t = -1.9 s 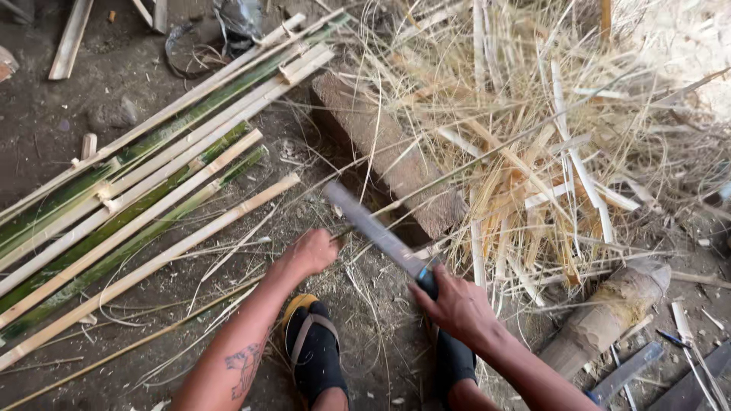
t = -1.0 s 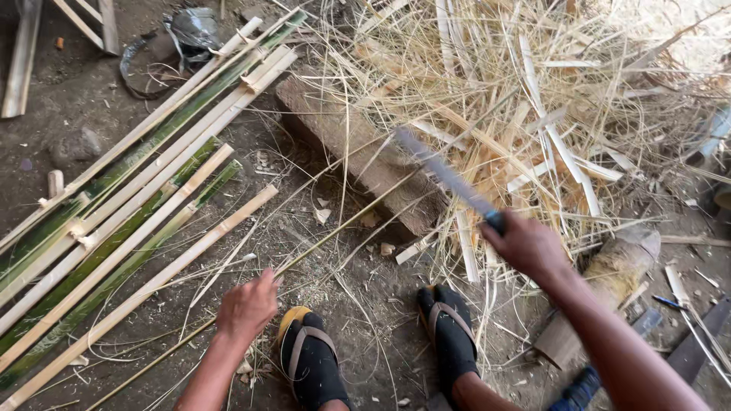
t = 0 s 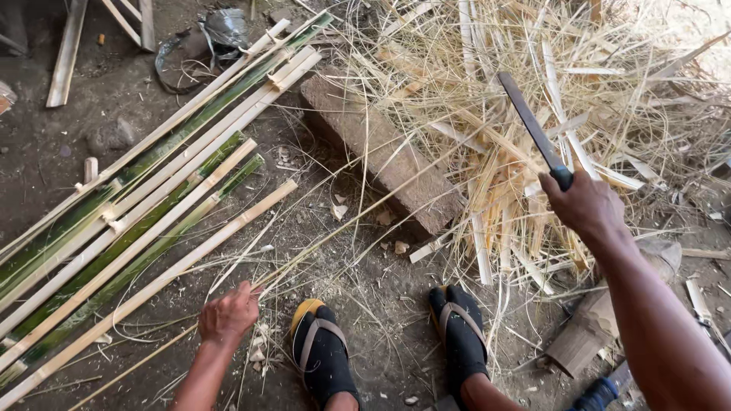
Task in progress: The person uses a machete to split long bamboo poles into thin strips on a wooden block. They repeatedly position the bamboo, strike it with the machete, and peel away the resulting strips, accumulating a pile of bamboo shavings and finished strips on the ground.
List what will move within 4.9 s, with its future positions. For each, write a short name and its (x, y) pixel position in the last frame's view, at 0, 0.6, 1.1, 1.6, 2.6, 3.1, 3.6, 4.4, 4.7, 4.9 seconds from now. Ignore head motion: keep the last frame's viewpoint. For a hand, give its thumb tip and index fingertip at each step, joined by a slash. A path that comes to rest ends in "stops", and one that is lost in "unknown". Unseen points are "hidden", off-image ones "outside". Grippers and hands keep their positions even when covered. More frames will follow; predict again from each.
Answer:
machete with blue-banded handle: (539, 137) (453, 233) (374, 257) (453, 194) (374, 259) (387, 236) (473, 180) (494, 176) (409, 244) (492, 188)
shorter thin bamboo strip: (280, 271) (295, 239) (343, 240) (324, 253) (342, 240) (309, 245) (280, 266) (263, 281) (286, 272) (291, 273)
left hand: (243, 297)/(245, 292) (301, 247)/(291, 246) (328, 255)/(322, 264) (304, 267)/(296, 280) (322, 250)/(318, 262) (270, 269)/(266, 284) (362, 217)/(357, 227) (291, 268)/(285, 284) (298, 268)/(296, 276) (288, 268)/(288, 273)
right hand: (540, 183)/(565, 200) (463, 280)/(470, 295) (417, 287)/(441, 282) (470, 246)/(489, 259) (415, 290)/(440, 286) (428, 278)/(450, 270) (481, 224)/(502, 236) (509, 218)/(530, 229) (451, 291)/(473, 290) (510, 232)/(526, 244)

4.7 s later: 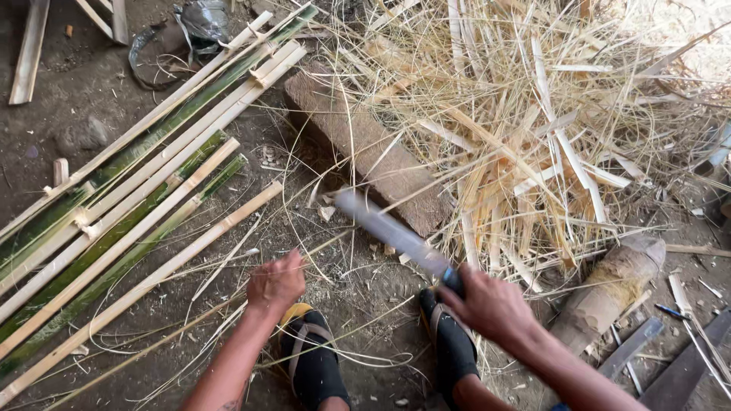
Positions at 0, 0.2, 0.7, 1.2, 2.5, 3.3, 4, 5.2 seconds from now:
machete with blue-banded handle: (402, 242) (487, 185) (514, 207) stops
shorter thin bamboo strip: (280, 267) (285, 269) (242, 283) (235, 293) (235, 293) (201, 305) (132, 341) (175, 284)
bunch of thin bamboo shavings: hidden hidden hidden (321, 214) (510, 90) (448, 159) hidden hidden
left hand: (290, 265)/(289, 273) (281, 264)/(280, 269) (321, 233)/(325, 233) (303, 181)/(260, 178) (505, 126)/(503, 108) (298, 253)/(288, 253) (195, 286)/(197, 291) (102, 249)/(79, 231)
right hand: (444, 289)/(467, 288) (505, 229)/(521, 241) (423, 234)/(432, 205) (348, 272)/(359, 245) (532, 96)/(495, 103) (427, 188)/(438, 167) (336, 163)/(357, 177) (208, 260)/(199, 234)

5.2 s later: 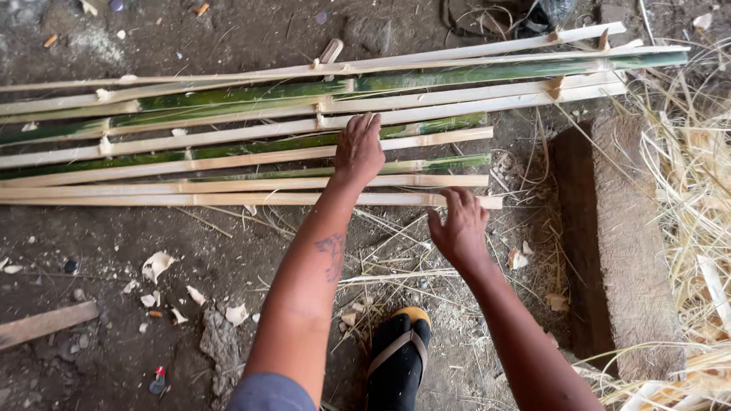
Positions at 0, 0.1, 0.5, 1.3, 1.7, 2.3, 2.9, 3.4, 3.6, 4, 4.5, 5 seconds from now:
long green-backed bamboo strip: (286, 128) (286, 128) (376, 122) outside hidden outside (659, 345) (590, 309) (589, 295) outside (623, 312) outside
left hand: (373, 139)/(372, 115) (386, 141)/(384, 118) (405, 133)/(402, 117) outside/(707, 378) outside outside (577, 287)/(586, 270) (497, 266)/(496, 256) (497, 259)/(497, 250) (629, 315)/(630, 289) (411, 250)/(428, 219) (680, 384)/(715, 361)
right hand: (431, 215)/(443, 190) (428, 210)/(439, 188) (440, 214)/(450, 192) (670, 408)/(678, 386) outside outside outside outside outside outside outside outside

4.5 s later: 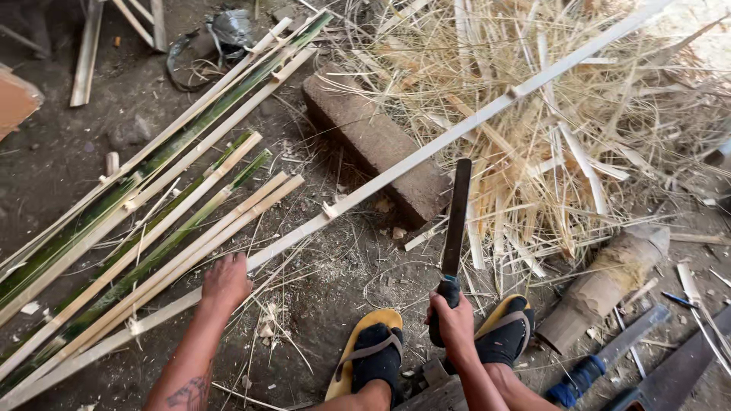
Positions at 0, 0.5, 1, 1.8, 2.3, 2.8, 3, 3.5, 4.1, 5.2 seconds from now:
machete with blue-banded handle: (453, 245) (438, 252) (441, 250) (442, 247) (439, 259) (367, 219) (342, 211) (360, 207) (327, 237) (357, 205)
long green-backed bamboo strip: (365, 192) (378, 188) (364, 200) (380, 192) (486, 133) (470, 108) (450, 111) (442, 127) (434, 120) (441, 118)
left hand: (250, 285)/(241, 253) (413, 199)/(407, 174) (291, 256)/(287, 255) (278, 280)/(265, 253) (365, 231)/(347, 194) (274, 230)/(265, 212) (315, 195)/(310, 184) (401, 159)/(401, 153) (406, 162)/(397, 151) (392, 151)/(390, 134)
right hand: (430, 297)/(432, 301) (425, 297)/(427, 302) (421, 295)/(422, 298) (425, 290)/(431, 291) (418, 305)/(425, 297) (366, 248)/(371, 246) (342, 249)/(350, 249) (370, 256)/(366, 252) (364, 265)/(365, 261) (368, 252)/(373, 247)

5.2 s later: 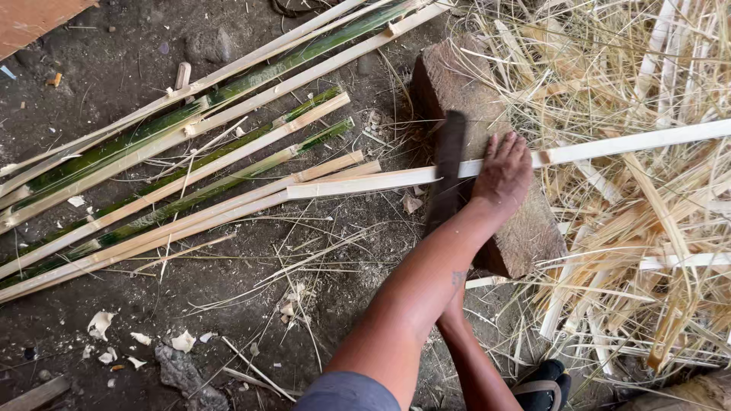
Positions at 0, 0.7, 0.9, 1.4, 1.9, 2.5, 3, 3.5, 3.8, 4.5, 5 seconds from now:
machete with blue-banded handle: (443, 200) (361, 224) (311, 250) (411, 213) (407, 203) (335, 207) (435, 197) (407, 208) (306, 230) (367, 225) (443, 199)
long green-backed bamboo strip: (600, 147) (597, 154) (598, 154) (596, 153) (606, 150) (589, 144) (587, 149) (581, 140) (581, 142) (599, 143) (600, 135)
left hand: (513, 160)/(522, 140) (516, 163)/(525, 148) (512, 163)/(525, 154) (523, 177)/(523, 157) (520, 161)/(520, 159) (517, 148)/(517, 147) (521, 156)/(515, 155) (517, 153)/(512, 160) (513, 160)/(513, 156) (532, 166)/(530, 147) (518, 152)/(520, 152)
right hand: (433, 258)/(440, 254) (357, 262)/(368, 256) (312, 276)/(319, 265) (412, 282)/(423, 261) (431, 273)/(448, 253) (330, 251)/(338, 251) (425, 257)/(428, 253) (429, 264)/(436, 256) (327, 279)/(341, 267) (376, 283)/(384, 277) (444, 256)/(450, 253)

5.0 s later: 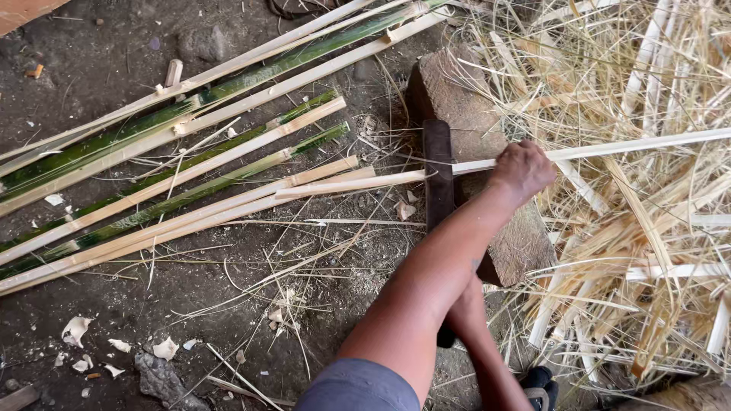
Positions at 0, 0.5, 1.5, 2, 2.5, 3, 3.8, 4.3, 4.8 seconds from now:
machete with blue-banded handle: (440, 209) (423, 210) (351, 219) (424, 258) (555, 335) (550, 351) (500, 288) (464, 277) (428, 304)
long green-backed bamboo strip: (594, 151) (588, 151) (605, 148) (626, 180) outside outside outside outside (721, 211)
left hand: (513, 164)/(516, 164) (516, 166)/(516, 167) (521, 168)/(521, 168) (444, 177)/(451, 171) (348, 206)/(337, 205) (381, 274)/(373, 261) (373, 261)/(370, 263) (363, 264)/(358, 261) (341, 269)/(339, 264)
right hand: (439, 266)/(445, 262) (353, 278)/(363, 268) (323, 284)/(330, 271) (415, 290)/(426, 292) (508, 352)/(516, 360) (495, 368)/(516, 374) (485, 344)/(503, 354) (470, 347)/(485, 354) (456, 372)/(485, 358)

